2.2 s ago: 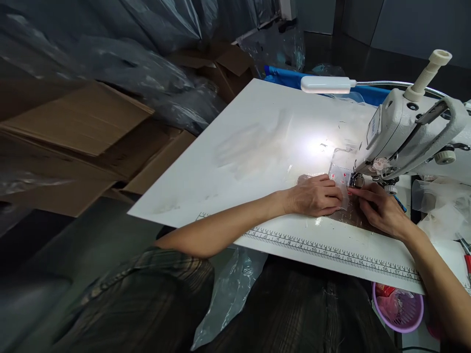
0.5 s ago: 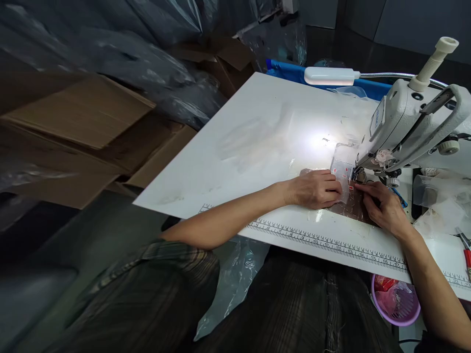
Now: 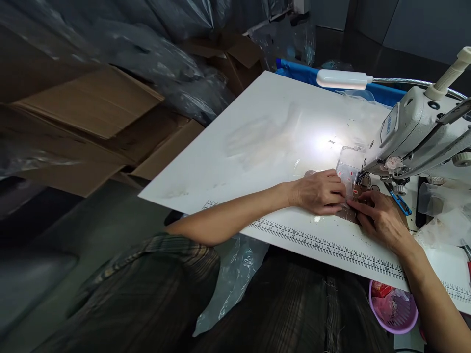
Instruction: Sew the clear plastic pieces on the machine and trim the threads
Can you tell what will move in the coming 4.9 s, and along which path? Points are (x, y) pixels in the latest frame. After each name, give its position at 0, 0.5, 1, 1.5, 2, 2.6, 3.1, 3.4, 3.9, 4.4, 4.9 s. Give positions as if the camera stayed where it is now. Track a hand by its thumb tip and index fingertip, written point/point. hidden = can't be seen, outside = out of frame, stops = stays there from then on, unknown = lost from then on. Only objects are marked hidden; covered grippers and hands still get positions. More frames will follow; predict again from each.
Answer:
translucent plastic piece: (341, 190) (340, 188) (341, 188) (339, 184) (339, 184) (340, 182) (342, 181) (342, 179) (342, 177) (343, 174) (345, 171)
left hand: (343, 207)/(340, 203) (343, 208)/(342, 190) (345, 205)/(347, 187) (350, 189)/(353, 182) (350, 190)/(356, 180) (350, 190)/(356, 181) (343, 202)/(345, 200) (342, 204)/(345, 200) (342, 204)/(347, 200) (343, 202)/(347, 194) (346, 202)/(347, 187)
right hand: (358, 209)/(344, 202) (359, 209)/(346, 203) (358, 209)/(345, 202) (360, 205)/(348, 196) (361, 204)/(349, 195) (360, 203)/(349, 194) (361, 203)/(349, 194) (361, 203)/(349, 194) (360, 202)/(350, 192) (360, 197)/(354, 187) (360, 198)/(354, 186)

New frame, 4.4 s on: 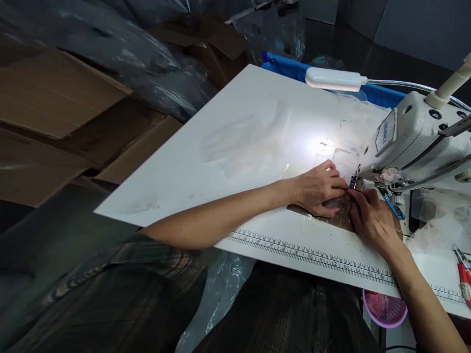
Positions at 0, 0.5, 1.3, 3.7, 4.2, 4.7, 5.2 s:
translucent plastic piece: (336, 178) (338, 175) (340, 169) hidden hidden hidden hidden
translucent plastic piece: hidden hidden hidden (268, 126) (312, 178) (321, 205) (323, 208)
left hand: (337, 208)/(341, 199) (340, 208)/(341, 192) (342, 205)/(344, 184) (289, 125)/(280, 121) (319, 170)/(314, 178) (311, 190)/(301, 186) (336, 259)/(330, 247)
right hand: (354, 203)/(347, 192) (354, 203)/(348, 191) (375, 203)/(368, 193) unknown

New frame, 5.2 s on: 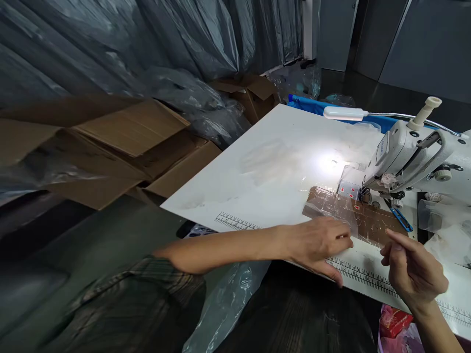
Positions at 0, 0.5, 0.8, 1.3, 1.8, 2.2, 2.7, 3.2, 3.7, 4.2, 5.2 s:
translucent plastic piece: (333, 215) (332, 211) (331, 206) (332, 205) (332, 207) (337, 204) (340, 204) stops
left hand: (345, 263)/(339, 252) (333, 179)/(335, 176) (339, 173)/(339, 175) (351, 168)/(356, 168) (346, 212)/(356, 205) (349, 211)/(348, 212) (348, 211)/(348, 215) (348, 212)/(347, 216) (349, 213)/(348, 217) (348, 213)/(346, 218) (349, 205)/(349, 202)
right hand: (392, 242)/(383, 227) (350, 216)/(348, 215) (356, 206)/(356, 210) (360, 211)/(358, 212) (354, 222)/(347, 222) (363, 209)/(355, 202) (360, 212)/(353, 201) (360, 213)/(351, 201) (363, 216)/(352, 206) (371, 215)/(359, 206) (360, 223)/(349, 215)

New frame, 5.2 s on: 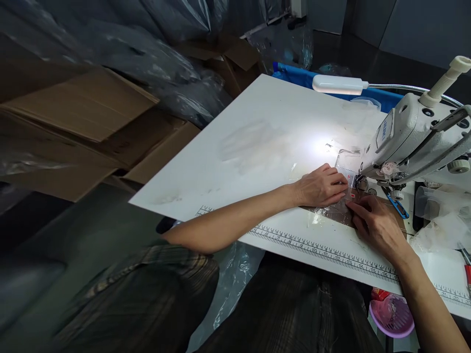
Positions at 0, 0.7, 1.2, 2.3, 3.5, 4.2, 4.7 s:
translucent plastic piece: (336, 190) (335, 187) (335, 188) (338, 184) (338, 182) (339, 178) (341, 175)
left hand: (344, 194)/(345, 189) (349, 191)/(349, 184) (346, 190)/(351, 187) (344, 197)/(346, 199) (340, 206)/(342, 205) (342, 204)/(346, 198) (344, 201)/(346, 193)
right hand: (355, 212)/(344, 203) (356, 206)/(347, 195) (356, 208)/(348, 197) (358, 205)/(348, 196) (357, 205)/(350, 194) (356, 202)/(352, 190) (357, 202)/(352, 190)

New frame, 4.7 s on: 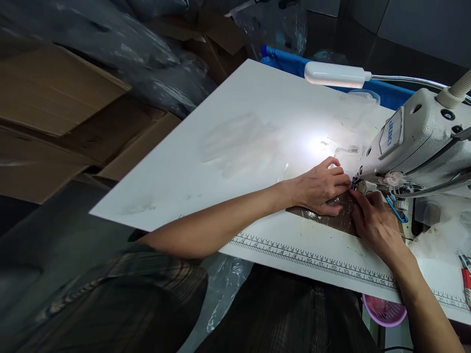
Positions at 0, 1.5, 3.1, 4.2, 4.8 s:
translucent plastic piece: (339, 176) (342, 167) hidden hidden hidden
translucent plastic piece: hidden hidden hidden (240, 138) (291, 184)
left hand: (342, 205)/(343, 195) (345, 202)/(353, 182) (248, 140)/(244, 133) (236, 118)/(241, 126) (296, 163)/(299, 162)
right hand: (355, 205)/(350, 191) (381, 214)/(380, 202) unknown

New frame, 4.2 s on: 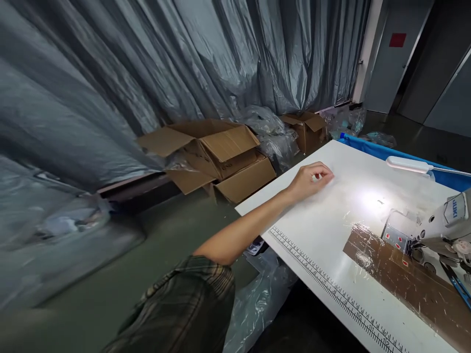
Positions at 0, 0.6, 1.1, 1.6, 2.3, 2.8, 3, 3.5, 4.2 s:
translucent plastic piece: (330, 186) (348, 228) (351, 235) (370, 252) (398, 322) (370, 257) (373, 257) (371, 252) (353, 247)
left hand: (333, 176)/(331, 180) (356, 211)/(358, 211) (355, 203)/(355, 207) (356, 207)/(358, 203) (413, 288)/(418, 297) (378, 235)/(379, 238) (382, 224)/(382, 229) (371, 229)/(376, 231) (334, 192)/(329, 195)

